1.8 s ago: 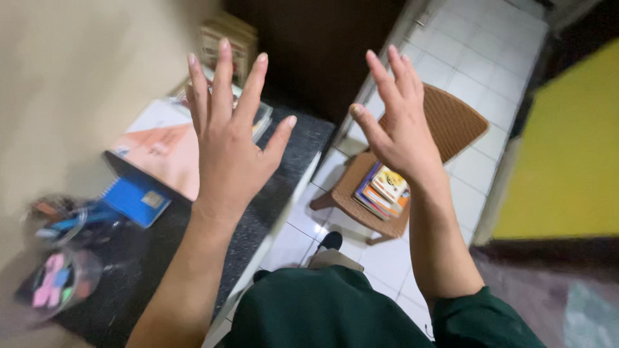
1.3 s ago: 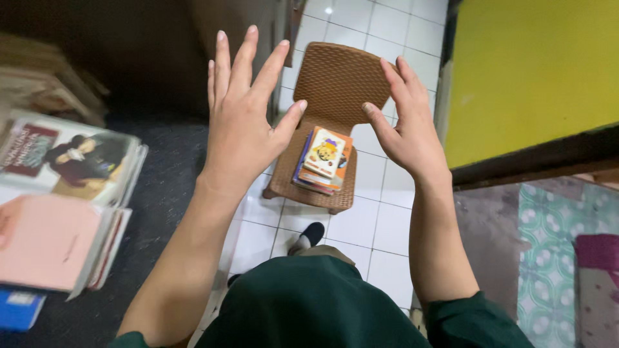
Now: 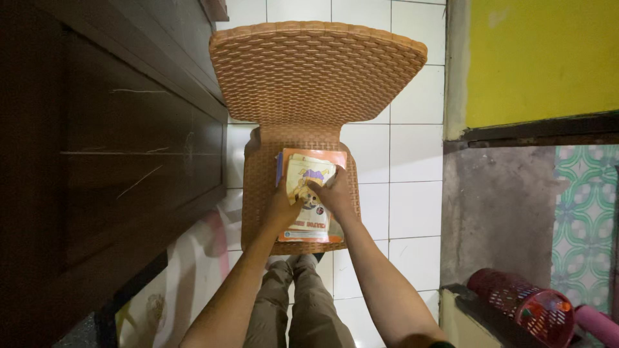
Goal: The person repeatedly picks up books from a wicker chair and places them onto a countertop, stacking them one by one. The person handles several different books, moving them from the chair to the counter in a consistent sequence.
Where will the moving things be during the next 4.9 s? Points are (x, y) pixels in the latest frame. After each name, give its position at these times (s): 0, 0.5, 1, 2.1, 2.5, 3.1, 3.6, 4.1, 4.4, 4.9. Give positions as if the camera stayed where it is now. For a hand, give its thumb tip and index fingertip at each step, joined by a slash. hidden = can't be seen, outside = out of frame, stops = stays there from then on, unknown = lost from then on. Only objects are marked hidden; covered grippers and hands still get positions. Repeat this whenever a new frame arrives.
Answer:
bunch of cartoon-cover comic books: (309, 192) (301, 205) outside outside outside outside outside hidden outside outside
left hand: (302, 200)/(285, 174) (291, 205)/(276, 183) outside outside outside outside outside unknown
right hand: (309, 182)/(326, 167) (310, 197)/(312, 189) outside outside outside outside outside unknown

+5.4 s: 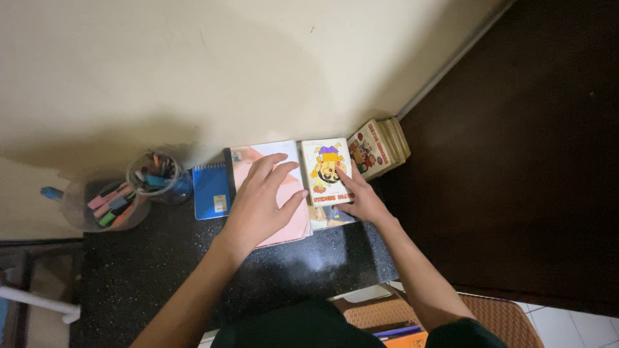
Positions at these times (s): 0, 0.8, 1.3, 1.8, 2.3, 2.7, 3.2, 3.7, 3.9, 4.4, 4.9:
bunch of cartoon-cover comic books: (327, 172) (342, 168) stops
orange Kesekretarisan textbook: (406, 342) (406, 342) (406, 342) (406, 342) (406, 342) (406, 342) outside outside outside outside outside
left hand: (302, 194)/(293, 165) (317, 197)/(305, 145) (419, 287)/(428, 234) outside outside outside outside/(477, 345) outside/(448, 343) outside/(449, 341) outside/(451, 334) outside
right hand: (337, 210)/(335, 167) (348, 184)/(375, 138) (477, 297)/(530, 262) outside outside outside outside outside outside outside outside

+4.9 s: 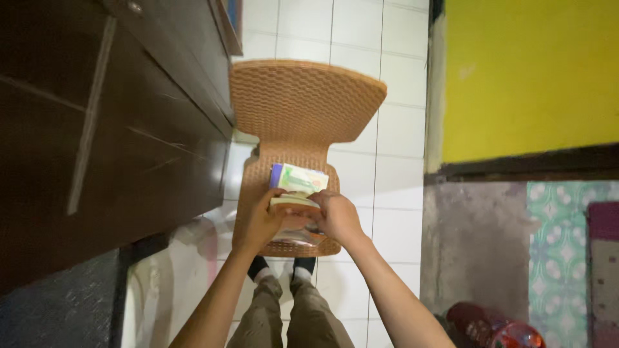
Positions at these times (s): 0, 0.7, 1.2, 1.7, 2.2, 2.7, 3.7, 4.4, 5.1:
orange Kesekretarisan textbook: (295, 215) hidden hidden hidden outside outside outside outside outside
right hand: (311, 212)/(309, 197) outside unknown

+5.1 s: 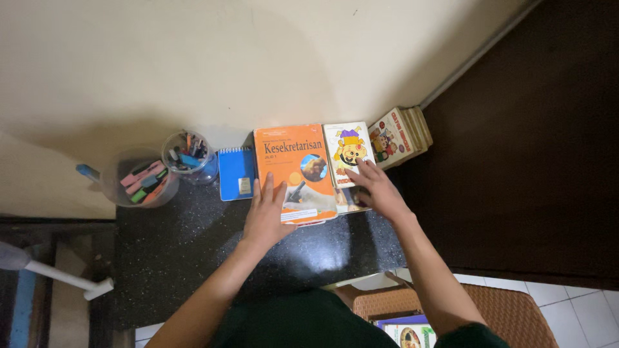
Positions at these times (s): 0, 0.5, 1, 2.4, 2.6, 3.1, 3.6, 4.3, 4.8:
white book with green title: (410, 337) (410, 337) (410, 337) (410, 337) (410, 337) outside outside outside outside
left hand: (294, 229)/(281, 182) (301, 226)/(292, 176) (357, 199)/(351, 141) outside outside/(539, 336) outside/(448, 332) outside/(436, 331) outside outside
right hand: (360, 202)/(346, 170) (342, 191)/(347, 158) (413, 196)/(438, 160) outside outside outside outside outside outside

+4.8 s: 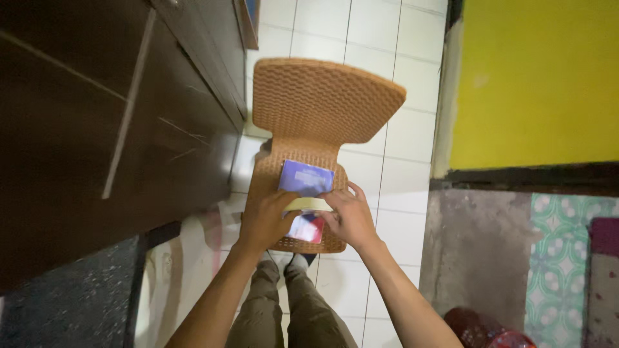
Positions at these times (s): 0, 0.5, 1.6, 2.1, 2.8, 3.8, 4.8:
white book with green title: (308, 205) (234, 224) outside outside outside outside outside
left hand: (299, 212)/(298, 198) (196, 329)/(173, 310) unknown
right hand: (318, 214)/(320, 200) (244, 294)/(227, 264) unknown

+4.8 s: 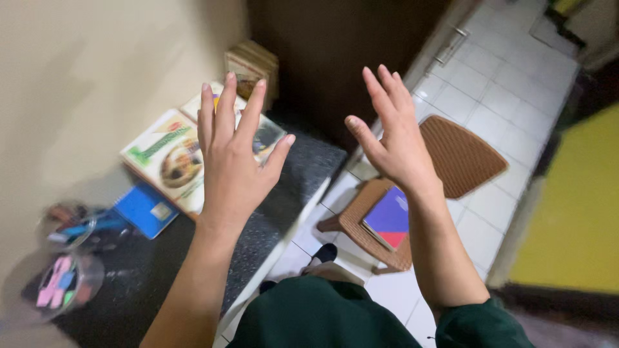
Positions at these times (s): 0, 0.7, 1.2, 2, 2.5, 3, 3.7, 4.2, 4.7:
purple and red book: (390, 218) (390, 218) (390, 218) (378, 237) (382, 235) (396, 218) (383, 160) (322, 159) (239, 138)
left hand: (289, 143)/(262, 87) (445, 149)/(451, 105) (420, 163)/(419, 143) (387, 216)/(380, 200) (396, 209)/(392, 201) (406, 195)/(412, 187) (394, 151)/(395, 140) (318, 162)/(310, 145) (213, 148)/(198, 129)
right hand: (350, 122)/(368, 72) (499, 165)/(528, 136) (444, 189)/(453, 180) (405, 215)/(415, 208) (415, 217)/(420, 212) (429, 210)/(434, 200) (414, 157)/(415, 144) (339, 157)/(332, 135) (243, 134)/(229, 113)

